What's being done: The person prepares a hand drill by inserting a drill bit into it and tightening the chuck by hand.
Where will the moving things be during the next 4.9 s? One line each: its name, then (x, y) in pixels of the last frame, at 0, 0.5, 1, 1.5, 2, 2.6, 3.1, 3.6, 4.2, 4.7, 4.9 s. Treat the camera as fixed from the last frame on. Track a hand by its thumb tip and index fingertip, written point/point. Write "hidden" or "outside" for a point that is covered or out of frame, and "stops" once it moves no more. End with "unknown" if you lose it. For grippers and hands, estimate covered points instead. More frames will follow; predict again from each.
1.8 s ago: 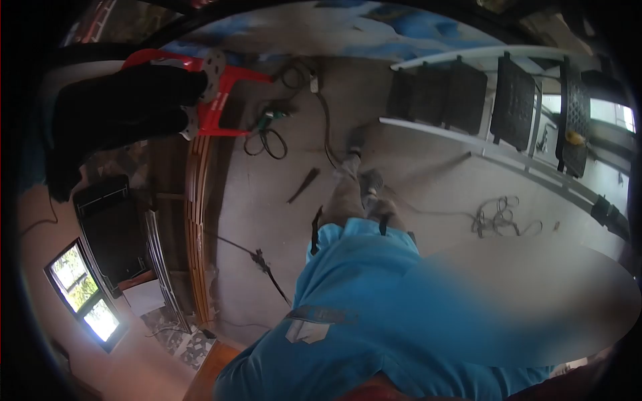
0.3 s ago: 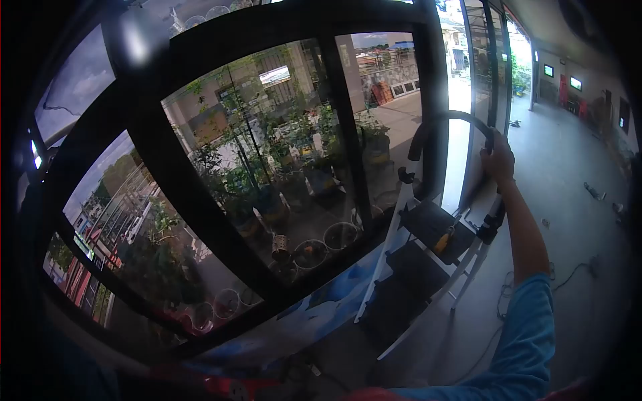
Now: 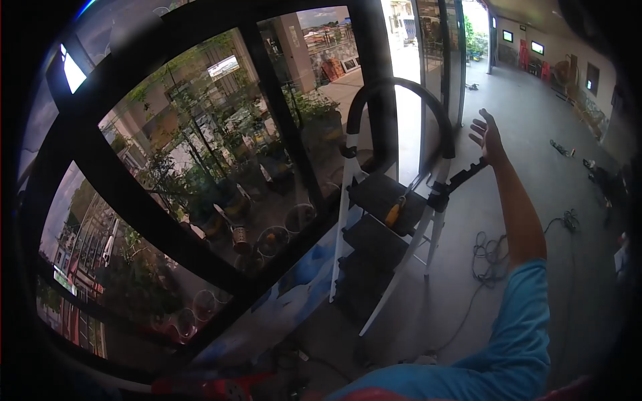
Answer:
yellow-handled hand tool: (395, 212) (395, 212) (395, 212) (395, 212) (522, 217) (588, 220) (612, 286) (621, 230) (620, 187) (613, 194) (607, 188)
left hand: (326, 385)/(321, 388) (419, 341)/(412, 340) (471, 178)/(454, 157) (386, 197)/(377, 196) (401, 306)/(401, 315) (587, 220)/(584, 217) (602, 202)/(600, 200) (597, 201)/(595, 202) (600, 177)/(598, 179) (605, 161)/(604, 163) (605, 169)/(604, 170)
right hand: (484, 110)/(478, 113) (501, 270)/(499, 266) (537, 337)/(535, 339) (531, 257)/(529, 258) (545, 258)/(543, 259) (593, 220)/(591, 214) (610, 282)/(609, 282) (625, 252)/(624, 250) (622, 187)/(622, 187) (615, 192)/(615, 192) (610, 186)/(610, 188)

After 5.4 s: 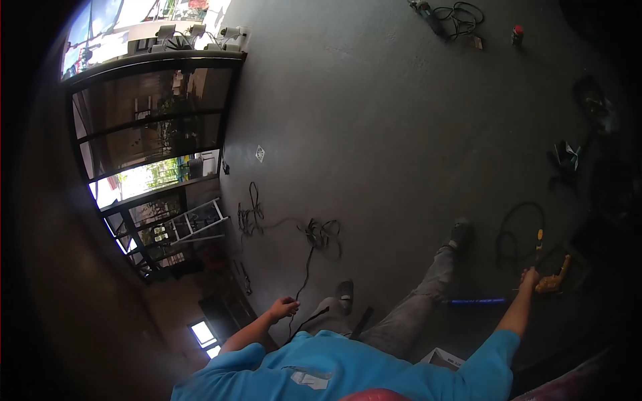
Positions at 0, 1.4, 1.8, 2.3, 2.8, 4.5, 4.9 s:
left hand: (299, 303)/(298, 305) (216, 257)/(223, 257) (212, 255)/(217, 255) (215, 261)/(218, 261) (222, 270)/(224, 270) (167, 268)/(169, 268) (173, 267)/(174, 266)
right hand: (532, 268)/(527, 268) (163, 158)/(167, 156) (90, 228)/(89, 228) (114, 242)/(113, 242) (130, 259)/(130, 258) (160, 258)/(161, 257) (180, 250)/(181, 250)

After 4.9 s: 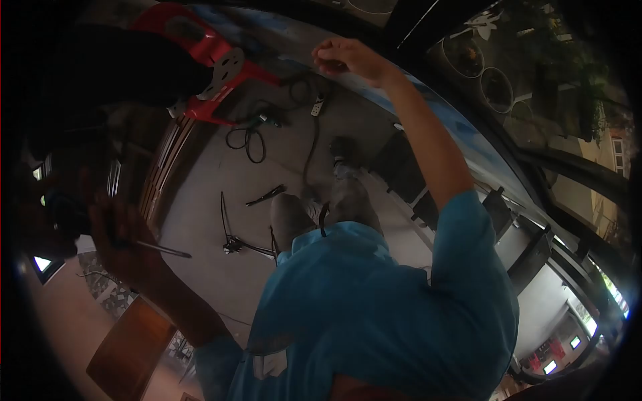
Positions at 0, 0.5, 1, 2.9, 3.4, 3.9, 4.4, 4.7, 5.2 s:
green corded drill: (265, 113) (265, 113) (263, 119) outside (466, 400) (478, 397) (486, 396) (493, 391) (501, 391)
white power strip: (318, 105) (318, 105) (318, 109) hidden hidden (371, 393) (414, 400) outside outside
blue and black screwdriver: (125, 241) (268, 126) (260, 127) outside outside outside (480, 400) (487, 395) (497, 394)
left hand: (92, 217)/(93, 176) (279, 128)/(269, 134) (274, 121)/(263, 129) outside outside/(457, 399) (474, 400)/(475, 396) (486, 400)/(484, 396) (493, 393)/(491, 391) (502, 391)/(500, 390)
right hand: (320, 53)/(315, 56) (327, 117)/(331, 117) (314, 103)/(324, 95) outside outside (374, 397)/(371, 400) outside outside outside

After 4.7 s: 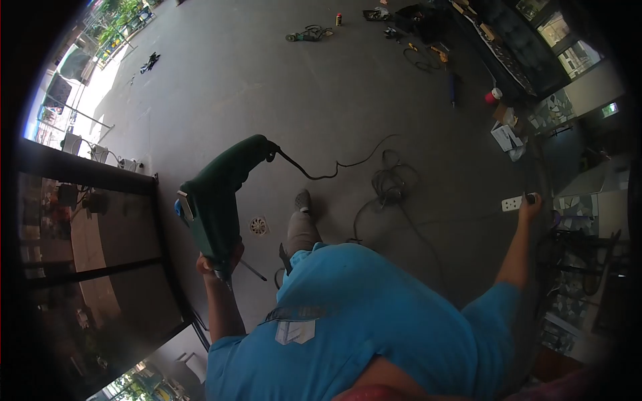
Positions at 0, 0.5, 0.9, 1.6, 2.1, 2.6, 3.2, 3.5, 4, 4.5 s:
green corded drill: (212, 203) (226, 10) outside outside outside (355, 16) (358, 6) (348, 8) stops
white power strip: (516, 203) (536, 95) (476, 21) (414, 3) (390, 28) (380, 19) (367, 9) hidden hidden hidden
blue and black screwdriver: (241, 263) (236, 21) outside outside (346, 0) (349, 17) (336, 24) (348, 8) hidden hidden
left hand: (203, 264)/(225, 226) (208, 29)/(229, 23) outside outside outside/(351, 0) (352, 14)/(353, 18) (342, 21)/(339, 26) (335, 6)/(339, 6) stops
right hand: (525, 194)/(535, 193) (539, 68)/(548, 68) (472, 3)/(478, 3) outside (388, 25)/(388, 24) (364, 19)/(361, 18) (363, 6)/(361, 7) (355, 8)/(351, 5) (352, 9)/(349, 7) (354, 13)/(349, 10)

